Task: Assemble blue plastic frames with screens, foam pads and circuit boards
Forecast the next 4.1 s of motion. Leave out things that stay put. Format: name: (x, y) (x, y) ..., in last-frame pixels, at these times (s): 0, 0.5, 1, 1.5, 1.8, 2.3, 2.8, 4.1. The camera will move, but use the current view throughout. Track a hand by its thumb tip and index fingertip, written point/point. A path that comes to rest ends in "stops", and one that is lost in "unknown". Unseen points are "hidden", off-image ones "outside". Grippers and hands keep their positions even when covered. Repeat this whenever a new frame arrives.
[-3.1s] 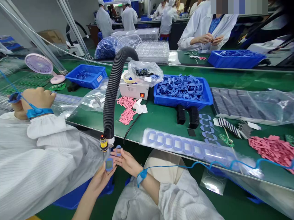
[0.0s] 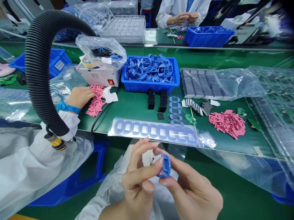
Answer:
blue plastic frame with screen: (164, 166) (168, 161) (164, 166) (162, 165) (158, 165) (162, 164) (157, 160) (168, 166)
left hand: (151, 180)/(163, 163) (161, 167)/(171, 159) (160, 168)/(164, 163) (156, 163)/(162, 163) (155, 165)/(161, 161) (155, 164)/(160, 161) (155, 161)/(154, 161) (166, 169)/(165, 162)
right hand: (156, 176)/(166, 153) (164, 165)/(171, 152) (173, 166)/(166, 165) (171, 168)/(164, 166) (166, 164)/(160, 163) (166, 164)/(169, 158) (166, 162)/(164, 161) (177, 165)/(171, 163)

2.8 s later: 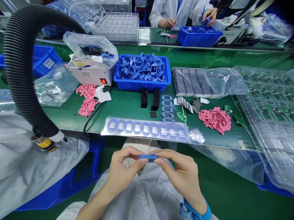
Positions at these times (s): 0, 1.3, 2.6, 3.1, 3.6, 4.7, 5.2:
blue plastic frame with screen: (147, 157) (157, 163) hidden hidden hidden (155, 146) (157, 149)
green circuit board: (227, 109) (227, 109) (227, 109) (226, 101) (212, 114) (164, 148) (165, 152)
left hand: (146, 158)/(145, 158) (154, 165)/(155, 158) unknown
right hand: (156, 158)/(153, 157) (165, 161)/(159, 159) (214, 135)/(205, 131) (230, 96)/(234, 94) (216, 109)/(216, 110) (168, 157)/(167, 141) (168, 161)/(167, 144)

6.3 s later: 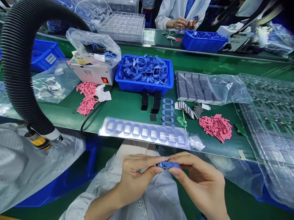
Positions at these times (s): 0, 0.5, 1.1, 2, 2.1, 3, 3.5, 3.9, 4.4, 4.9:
blue plastic frame with screen: (167, 165) (164, 155) (172, 159) (197, 95) (195, 78) (228, 42) (228, 42) (228, 42) (228, 42) hidden
green circuit board: (166, 167) (166, 160) (170, 162) (185, 105) (191, 82) hidden hidden hidden hidden hidden
dark square screen: (153, 117) (153, 117) (153, 117) (153, 117) (153, 117) (153, 117) (154, 116) (154, 118) (158, 136) (168, 179)
left hand: (166, 168)/(170, 158) (159, 158)/(161, 151) (167, 171)/(166, 148) (142, 142)/(144, 127) (135, 136)/(139, 126) (140, 137)/(141, 129) (141, 137)/(141, 129) (141, 138)/(140, 129) (140, 142)/(140, 131) (169, 188)/(174, 176)
right hand: (168, 165)/(168, 163) (170, 161)/(170, 151) (175, 164)/(172, 152) (183, 114)/(183, 106) (193, 84)/(191, 83) (185, 72)/(186, 70) (155, 120)/(154, 114) (151, 119)/(153, 115) (158, 118)/(159, 119) (164, 179)/(167, 176)

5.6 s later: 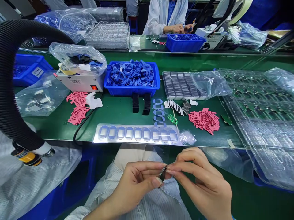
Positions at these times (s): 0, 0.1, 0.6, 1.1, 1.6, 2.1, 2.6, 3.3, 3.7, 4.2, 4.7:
dark square screen: (162, 174) (163, 174) (163, 173) (150, 159) (151, 159) (168, 178) (159, 171) (162, 174) (162, 170) (158, 159) (171, 146)
clear protective film: hidden hidden hidden hidden hidden hidden hidden hidden (167, 168) (187, 140) hidden
left hand: (165, 182)/(168, 167) (165, 181)/(169, 166) (165, 181)/(168, 166) (149, 157)/(152, 149) (151, 157)/(152, 147) (156, 172)/(178, 178) (163, 183)/(163, 164) (174, 198)/(167, 169) (175, 192)/(165, 165) (169, 173)/(161, 152) (175, 176)/(160, 132)
right hand: (173, 166)/(170, 170) (173, 166)/(170, 171) (171, 164)/(169, 170) (196, 143)/(196, 145) (186, 147)/(183, 137) (160, 184)/(163, 168) (169, 166)/(170, 170) (171, 165)/(168, 170) (172, 169)/(169, 175) (190, 137)/(191, 136) (178, 152)/(173, 144)

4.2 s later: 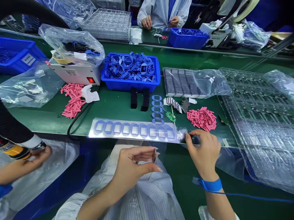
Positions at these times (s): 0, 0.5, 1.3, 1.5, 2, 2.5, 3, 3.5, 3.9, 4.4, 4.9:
dark square screen: (154, 155) (168, 143) (184, 129) (185, 122) (187, 122) (185, 124) (204, 143) (168, 158) (161, 157) (162, 157) (142, 147)
blue plastic frame: hidden hidden hidden hidden hidden hidden (165, 145) (158, 159) (160, 158) (162, 157) (142, 147)
left hand: (165, 170)/(157, 148) (171, 173)/(158, 128) (164, 147)/(164, 130) (152, 108)/(148, 113) (138, 75)/(136, 72) (159, 108)/(155, 112) (163, 154)/(167, 122) (165, 170)/(161, 128) (163, 168)/(159, 126) (163, 171)/(158, 129) (140, 151)/(145, 140)
right hand: (187, 134)/(188, 134) (175, 149)/(170, 141) (184, 130)/(180, 126) (189, 122)/(184, 118) (187, 123)/(183, 119) (188, 123)/(183, 119) (195, 146)/(195, 134) (173, 165)/(171, 151) (167, 164)/(165, 147) (168, 164)/(166, 150) (181, 122)/(180, 117)

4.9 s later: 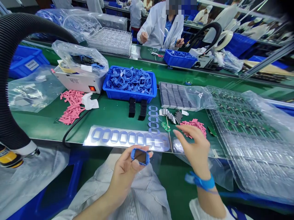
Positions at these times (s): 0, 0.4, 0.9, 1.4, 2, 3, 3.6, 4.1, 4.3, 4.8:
dark square screen: (140, 156) (141, 166) (146, 170) (161, 179) (155, 177) (157, 182) (142, 183) (107, 208) outside (5, 216)
blue plastic frame: (140, 156) (141, 166) (146, 170) (161, 179) (155, 177) (157, 183) (142, 184) (107, 209) outside (5, 216)
white square pad with black edge: hidden hidden (178, 116) (160, 160) (155, 158) (162, 167) (150, 167) (133, 185) (114, 153) (43, 164)
left hand: (138, 160)/(143, 149) (140, 168)/(145, 156) (146, 174)/(150, 161) (155, 182)/(167, 170) (150, 172)/(159, 168) (152, 173)/(163, 177) (135, 177)/(149, 178) (92, 206)/(114, 196) outside/(64, 208) outside/(18, 201)
right hand: (176, 133)/(174, 129) (176, 124)/(173, 120) (179, 120)/(175, 116) (171, 175)/(163, 168) (159, 173)/(155, 165) (171, 174)/(169, 178) (177, 171)/(172, 167) (141, 193)/(122, 178) (114, 161)/(105, 152) (42, 164)/(32, 169)

